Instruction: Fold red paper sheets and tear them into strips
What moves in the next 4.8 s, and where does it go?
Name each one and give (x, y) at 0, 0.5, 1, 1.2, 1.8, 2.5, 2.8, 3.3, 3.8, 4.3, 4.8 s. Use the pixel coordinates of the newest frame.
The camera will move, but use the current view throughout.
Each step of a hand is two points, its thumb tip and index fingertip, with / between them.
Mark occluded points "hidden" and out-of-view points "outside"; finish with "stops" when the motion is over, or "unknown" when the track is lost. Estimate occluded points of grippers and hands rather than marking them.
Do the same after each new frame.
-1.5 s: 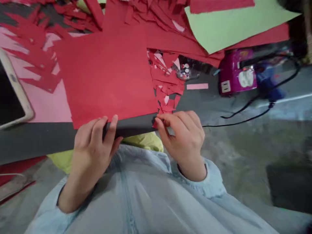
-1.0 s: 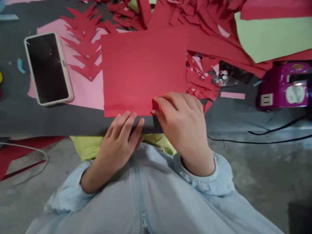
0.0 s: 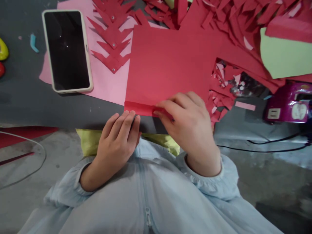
large red paper sheet: (172, 72) (170, 71) (171, 72) (171, 72) (172, 74) (175, 76) (175, 76) (182, 74) (186, 69) (195, 69) (187, 70)
left hand: (138, 133)/(140, 118) (141, 133)/(145, 114) (140, 134)/(142, 117) (140, 135)/(142, 118) (150, 134)/(140, 113) (124, 111)/(127, 102) (125, 113)/(124, 103) (169, 116)/(166, 108) (211, 117)/(202, 113) (211, 119)/(204, 116) (173, 127)/(182, 118)
right hand: (157, 111)/(156, 109) (151, 115)/(144, 112) (156, 116)/(148, 112) (166, 110)/(160, 103) (174, 115)/(173, 109) (175, 118)/(173, 109) (175, 117)/(173, 109) (208, 119)/(206, 111) (244, 123)/(239, 115) (236, 121)/(224, 113) (207, 110)/(202, 108)

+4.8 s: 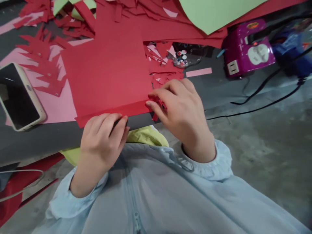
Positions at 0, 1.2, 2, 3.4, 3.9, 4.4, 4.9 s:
left hand: (124, 129)/(128, 118) (116, 128)/(107, 105) (119, 137)/(97, 118) (136, 134)/(133, 112) (140, 133)/(138, 111) (144, 132)/(154, 108) (145, 132)/(158, 107)
right hand: (149, 102)/(150, 99) (139, 104)/(148, 105) (138, 103)/(148, 107) (139, 101)/(150, 103) (149, 103)/(158, 102) (154, 103)/(158, 101) (171, 100)/(157, 97)

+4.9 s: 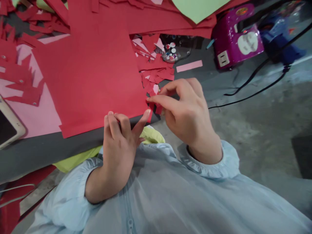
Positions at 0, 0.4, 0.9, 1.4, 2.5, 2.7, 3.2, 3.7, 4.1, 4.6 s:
large red paper sheet: (91, 81) (94, 83) (97, 86) (96, 87) (91, 83) (91, 83) (98, 84) (94, 88) (88, 85) (88, 86)
left hand: (140, 135)/(150, 109) (139, 135)/(145, 112) (114, 146)/(89, 129) (106, 145)/(85, 130) (149, 135)/(139, 112) (155, 134)/(147, 111) (140, 143)/(137, 123) (94, 150)/(82, 133) (95, 147)/(82, 128) (96, 147)/(82, 129)
right hand: (162, 100)/(148, 98) (154, 109)/(141, 103) (152, 110)/(143, 106) (152, 110)/(143, 106) (153, 109)/(139, 103) (157, 107)/(140, 103) (143, 115)/(143, 100) (154, 110)/(142, 102) (168, 102)/(150, 95) (138, 105)/(147, 109)

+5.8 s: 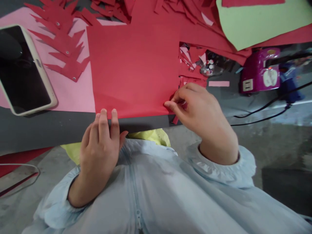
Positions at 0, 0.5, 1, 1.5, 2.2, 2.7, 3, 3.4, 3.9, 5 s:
left hand: (125, 133)/(119, 110) (127, 133)/(124, 112) (138, 131)/(128, 107) (138, 131)/(127, 107) (139, 131)/(126, 108) (138, 132)/(136, 108) (142, 132)/(139, 109) (146, 132)/(140, 108) (151, 132)/(151, 107) (141, 132)/(139, 108)

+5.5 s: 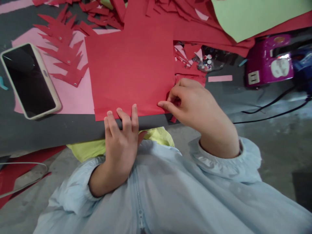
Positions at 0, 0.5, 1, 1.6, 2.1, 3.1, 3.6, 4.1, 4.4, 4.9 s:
left hand: (144, 130)/(136, 107) (143, 129)/(145, 107) (153, 129)/(147, 107) (150, 129)/(155, 109) (150, 131)/(162, 111) (157, 131)/(169, 108) (157, 132)/(175, 107) (155, 133)/(146, 109) (139, 134)/(125, 113) (130, 137)/(111, 118)
right hand: (159, 101)/(170, 108) (160, 102)/(170, 106) (159, 102)/(167, 106) (161, 100)/(167, 104) (164, 100)/(170, 104) (206, 89)/(203, 93) (202, 100)/(179, 98) (187, 116)/(172, 105) (187, 122)/(172, 107) (185, 120)/(172, 108)

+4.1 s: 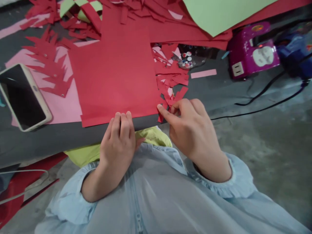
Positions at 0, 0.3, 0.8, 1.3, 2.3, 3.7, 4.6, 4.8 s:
left hand: (143, 135)/(131, 113) (128, 138)/(112, 119) (120, 141)/(99, 124) (120, 142)/(113, 123) (127, 140)/(117, 121) (129, 140)/(122, 122) (102, 145)/(90, 130) (102, 145)/(90, 131)
right hand: (171, 117)/(157, 107) (172, 122)/(157, 109) (169, 121)/(157, 110) (143, 131)/(129, 119) (174, 128)/(159, 114) (170, 129)/(158, 115) stops

